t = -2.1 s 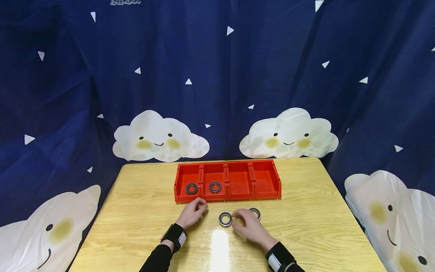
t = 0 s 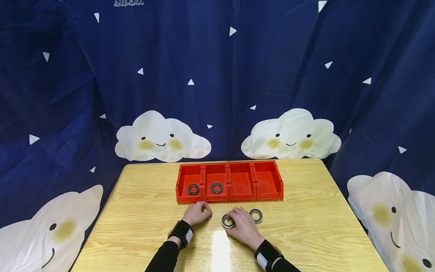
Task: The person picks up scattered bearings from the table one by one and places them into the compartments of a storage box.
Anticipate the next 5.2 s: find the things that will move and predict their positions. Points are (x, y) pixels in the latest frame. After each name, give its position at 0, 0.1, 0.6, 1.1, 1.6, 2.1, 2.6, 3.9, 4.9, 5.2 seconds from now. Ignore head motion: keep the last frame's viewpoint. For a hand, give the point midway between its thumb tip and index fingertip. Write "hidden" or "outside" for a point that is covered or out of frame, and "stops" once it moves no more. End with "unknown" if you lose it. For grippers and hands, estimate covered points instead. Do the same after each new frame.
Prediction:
black and silver ring bearing: (228, 221) (229, 221) (233, 219) (237, 209) (241, 202) (245, 197) (245, 196) (246, 199) (249, 189) (245, 185)
right hand: (229, 224) (229, 224) (233, 222) (237, 213) (241, 207) (244, 201) (245, 199) (245, 202) (248, 191) (245, 188)

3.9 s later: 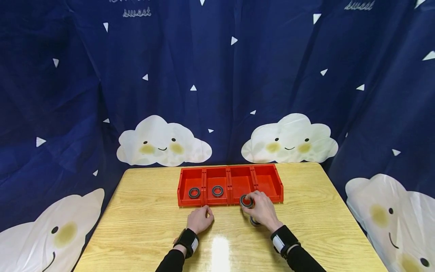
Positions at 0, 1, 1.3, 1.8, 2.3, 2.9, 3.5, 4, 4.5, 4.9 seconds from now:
black and silver ring bearing: (247, 201) (250, 191) (246, 188) (242, 187) stops
right hand: (246, 205) (249, 193) (245, 190) (242, 188) (242, 189) (255, 203) (256, 223) stops

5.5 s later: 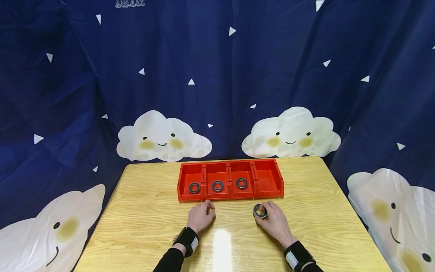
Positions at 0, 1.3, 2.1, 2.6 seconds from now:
black and silver ring bearing: (260, 211) (273, 188) (268, 180) (267, 182)
left hand: (215, 210) (226, 203) (193, 192) (185, 192)
right hand: (260, 215) (272, 190) (269, 182) (267, 184)

